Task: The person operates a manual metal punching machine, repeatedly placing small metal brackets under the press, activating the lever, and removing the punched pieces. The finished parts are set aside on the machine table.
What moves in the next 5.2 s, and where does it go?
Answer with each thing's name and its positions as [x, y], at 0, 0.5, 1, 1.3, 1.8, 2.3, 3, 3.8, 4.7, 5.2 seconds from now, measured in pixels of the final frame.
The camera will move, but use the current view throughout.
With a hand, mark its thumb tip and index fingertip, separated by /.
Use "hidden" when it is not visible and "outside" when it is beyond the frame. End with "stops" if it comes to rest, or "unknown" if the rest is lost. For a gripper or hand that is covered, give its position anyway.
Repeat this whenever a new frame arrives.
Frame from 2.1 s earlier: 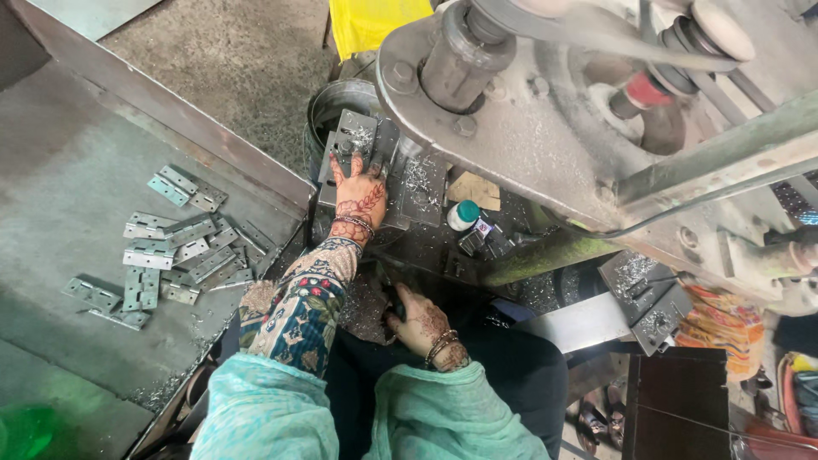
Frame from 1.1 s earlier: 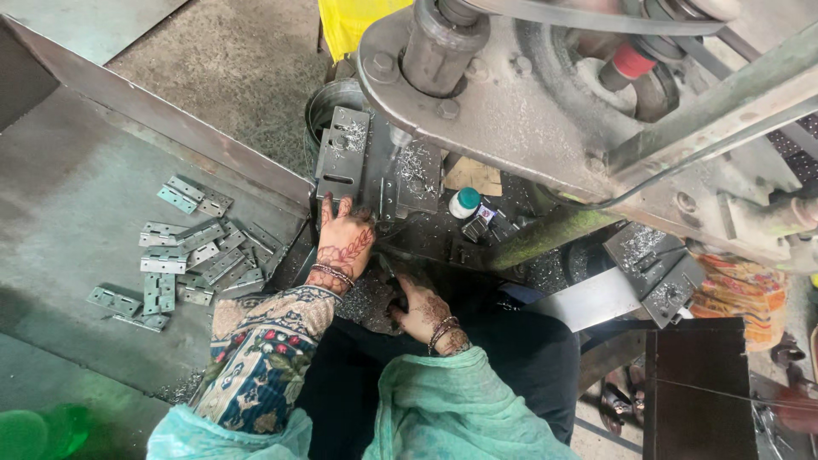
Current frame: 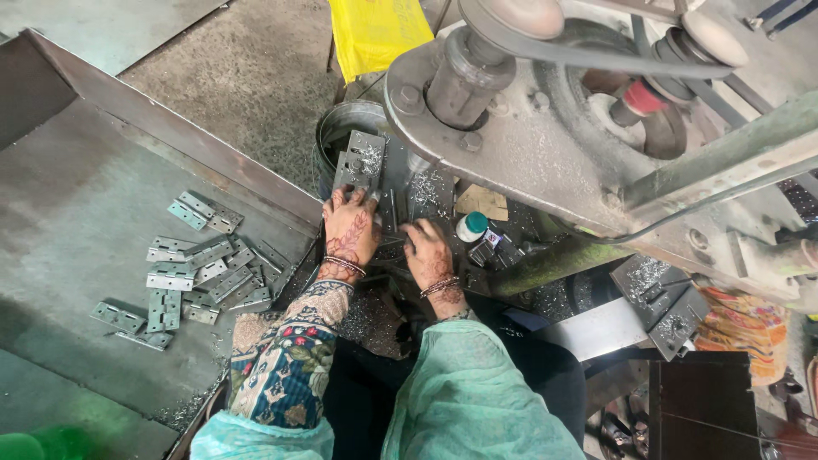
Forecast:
dark machine lever handle: [406, 319] [407, 319] [406, 316] [399, 332] [406, 317] [406, 318] [405, 317] [400, 321] [404, 308] [407, 299]
small steel hinge: [382, 213] [387, 194] [385, 186] [385, 181] [388, 178] [386, 180] [387, 174] [362, 178] hidden hidden
small steel hinge: [230, 284] [230, 284] [230, 284] [230, 284] [230, 284] [230, 284] [230, 284] [230, 284] [214, 278] [320, 206]
left hand: [375, 219]/[376, 196] [390, 214]/[388, 200] [382, 203]/[387, 192] [383, 198]/[389, 184] [384, 198]/[388, 192] [386, 206]/[390, 188] [390, 205]/[391, 181] [369, 211]/[368, 189] [218, 291]/[211, 267] [299, 206]/[294, 175]
right hand: [411, 240]/[409, 222] [403, 334]/[414, 294] [400, 339]/[411, 301] [391, 348]/[404, 308] [400, 339]/[410, 299] [402, 338]/[410, 296] [401, 336]/[410, 298] [399, 337]/[404, 298] [396, 324]/[403, 290] [398, 318]/[404, 285]

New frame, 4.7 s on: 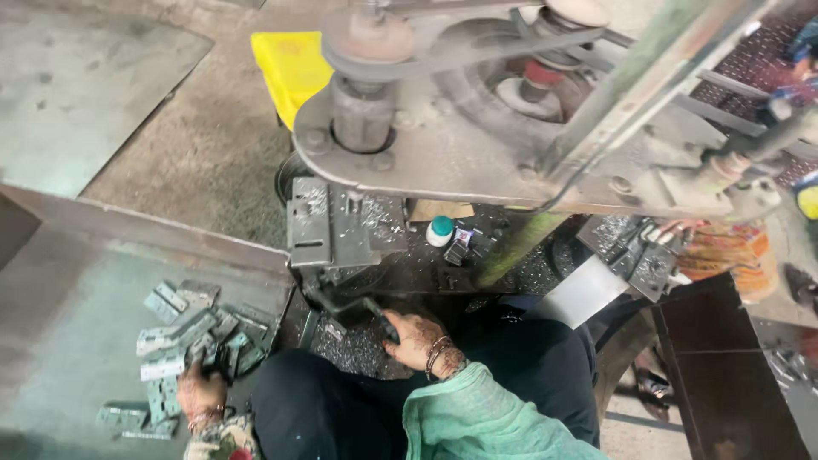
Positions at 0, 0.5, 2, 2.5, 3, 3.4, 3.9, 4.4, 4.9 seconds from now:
dark machine lever handle: [386, 326] [387, 316] [389, 348] [385, 342] [384, 328] [390, 354] [387, 335] [387, 332] [382, 329]
small steel hinge: [207, 354] [280, 255] [330, 216] [330, 219] [330, 216] [334, 209] [333, 232] [337, 261] [351, 253]
left hand: [216, 365]/[203, 345] [262, 262]/[250, 236] [336, 239]/[336, 231] [335, 234]/[337, 222] [339, 239]/[340, 214] [344, 229]/[343, 204] [338, 252]/[337, 234] [340, 271]/[341, 253] [341, 256]/[343, 243]
right hand: [383, 344]/[382, 310] [384, 337]/[383, 304] [390, 369]/[392, 320] [386, 364]/[386, 322] [388, 350]/[389, 313] [390, 371]/[393, 328] [387, 351]/[388, 313] [385, 349]/[387, 311] [380, 269]/[384, 247]

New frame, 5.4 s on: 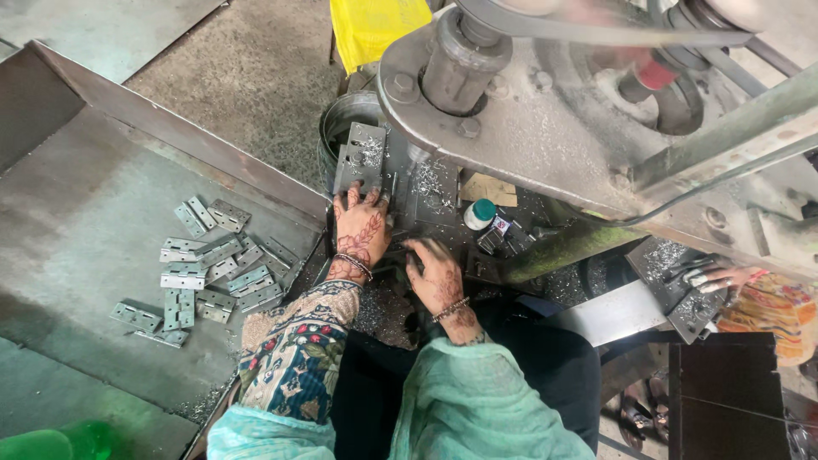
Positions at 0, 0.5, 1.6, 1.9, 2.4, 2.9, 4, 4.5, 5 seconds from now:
dark machine lever handle: [417, 302] [406, 329] [411, 303] [417, 319] [416, 313] [415, 317] [418, 309] stops
small steel hinge: [383, 198] [386, 181] [384, 171] [390, 167] [392, 171] [392, 166] hidden hidden hidden
left hand: [384, 225]/[386, 198] [382, 201]/[384, 189] [384, 196]/[386, 176] [385, 194]/[387, 169] [395, 193]/[394, 177] [397, 192]/[396, 171] [321, 210]/[320, 185] [253, 283]/[260, 265] [237, 277]/[234, 253]
right hand: [408, 264]/[406, 244] [400, 344]/[409, 301] [406, 323]/[415, 285] [405, 336]/[419, 292] [409, 329]/[419, 291] [410, 333]/[419, 292] [415, 325]/[419, 288] [412, 321]/[416, 282] [409, 321]/[415, 283]

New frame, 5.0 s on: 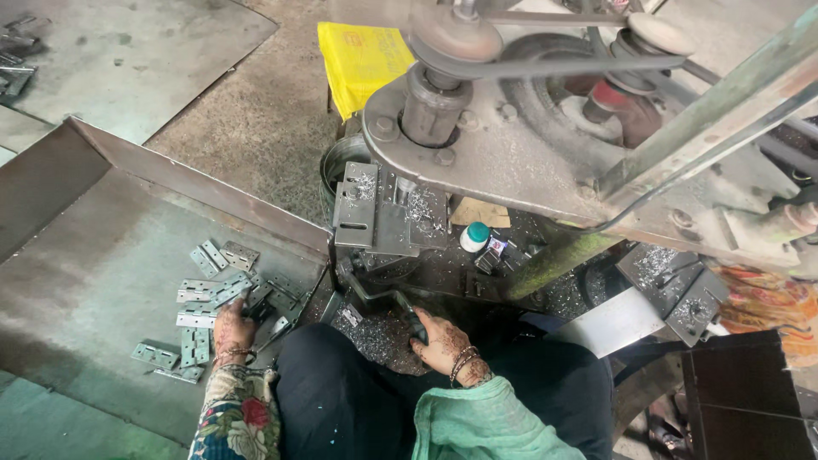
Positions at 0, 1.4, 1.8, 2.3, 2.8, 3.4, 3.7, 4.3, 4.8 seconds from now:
dark machine lever handle: [417, 326] [415, 342] [412, 331] [412, 341] [411, 340] [409, 353] [410, 343] [415, 332] [420, 328]
small steel hinge: [257, 300] [385, 207] [381, 209] [383, 211] [381, 200] [383, 201] [383, 199] [378, 249] [407, 255]
left hand: [250, 311]/[246, 288] [385, 236]/[386, 218] [382, 233]/[385, 214] [380, 228]/[386, 212] [384, 224]/[385, 208] [388, 225]/[388, 204] [387, 225]/[389, 203] [378, 263]/[382, 244] [390, 250]/[396, 237]
right hand: [412, 342]/[416, 304] [408, 357]/[419, 319] [408, 351]/[417, 313] [408, 357]/[417, 319] [404, 360]/[416, 321] [404, 367]/[414, 325] [406, 362]/[416, 322] [409, 350]/[418, 314] [423, 274]/[433, 249]

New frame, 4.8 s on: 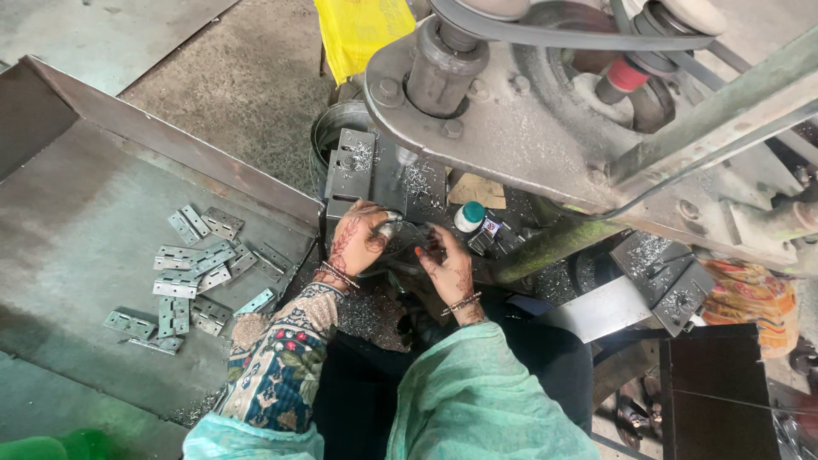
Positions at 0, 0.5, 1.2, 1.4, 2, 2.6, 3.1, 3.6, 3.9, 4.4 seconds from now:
dark machine lever handle: [417, 310] [417, 310] [404, 322] [407, 319] [407, 316] [407, 312] [410, 317] [404, 321] [404, 326] [408, 298]
small steel hinge: [406, 234] [381, 210] [380, 187] [382, 193] [381, 187] [379, 181] [387, 180] [380, 166] [377, 167] hidden
left hand: [389, 228]/[395, 214] [380, 233]/[382, 207] [382, 212]/[381, 194] [376, 211]/[384, 191] [377, 206]/[383, 189] [378, 206]/[381, 191] [389, 208]/[387, 194] [388, 198]/[390, 177] [383, 197]/[384, 173] [234, 297]/[223, 272]
right hand: [420, 254]/[432, 229] [399, 257]/[399, 231] [395, 340]/[407, 305] [401, 337]/[411, 299] [401, 335]/[411, 299] [401, 330]/[410, 293] [402, 334]/[409, 294] [401, 342]/[412, 304] [401, 341]/[412, 304] [405, 316]/[412, 282]

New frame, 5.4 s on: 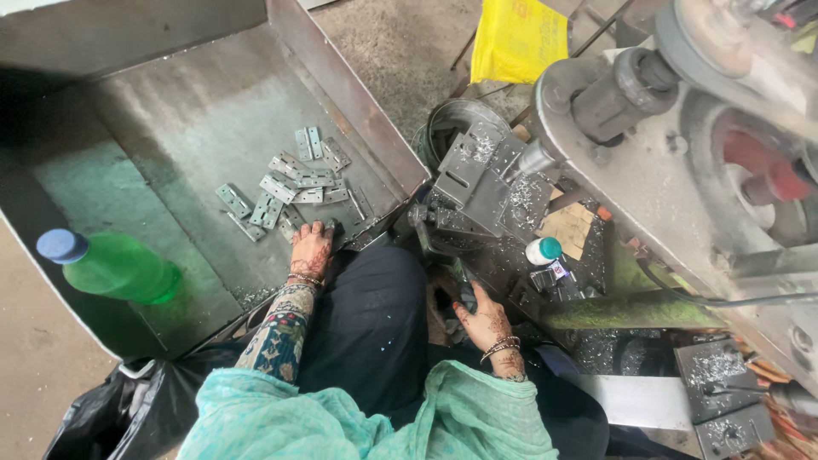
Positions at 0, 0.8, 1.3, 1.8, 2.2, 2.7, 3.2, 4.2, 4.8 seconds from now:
dark machine lever handle: [465, 291] [459, 300] [460, 303] [458, 302] [458, 302] [458, 301] [471, 322] [464, 315] [463, 312]
small steel hinge: [327, 233] [479, 208] [482, 196] [479, 187] [477, 199] [479, 201] [481, 203] [494, 167] [494, 170]
left hand: [327, 249]/[329, 229] [467, 224]/[476, 209] [471, 210]/[480, 199] [471, 206]/[477, 195] [469, 217]/[479, 199] [469, 214]/[478, 199] [468, 218]/[478, 203] [484, 189]/[494, 172] [481, 190]/[480, 182]
right hand: [457, 307]/[474, 279] [451, 311]/[469, 282] [451, 312]/[468, 284] [450, 312]/[468, 285] [450, 313]/[468, 283] [449, 311]/[466, 283] [496, 291]/[507, 277] [458, 323]/[473, 289] [455, 319]/[473, 287]

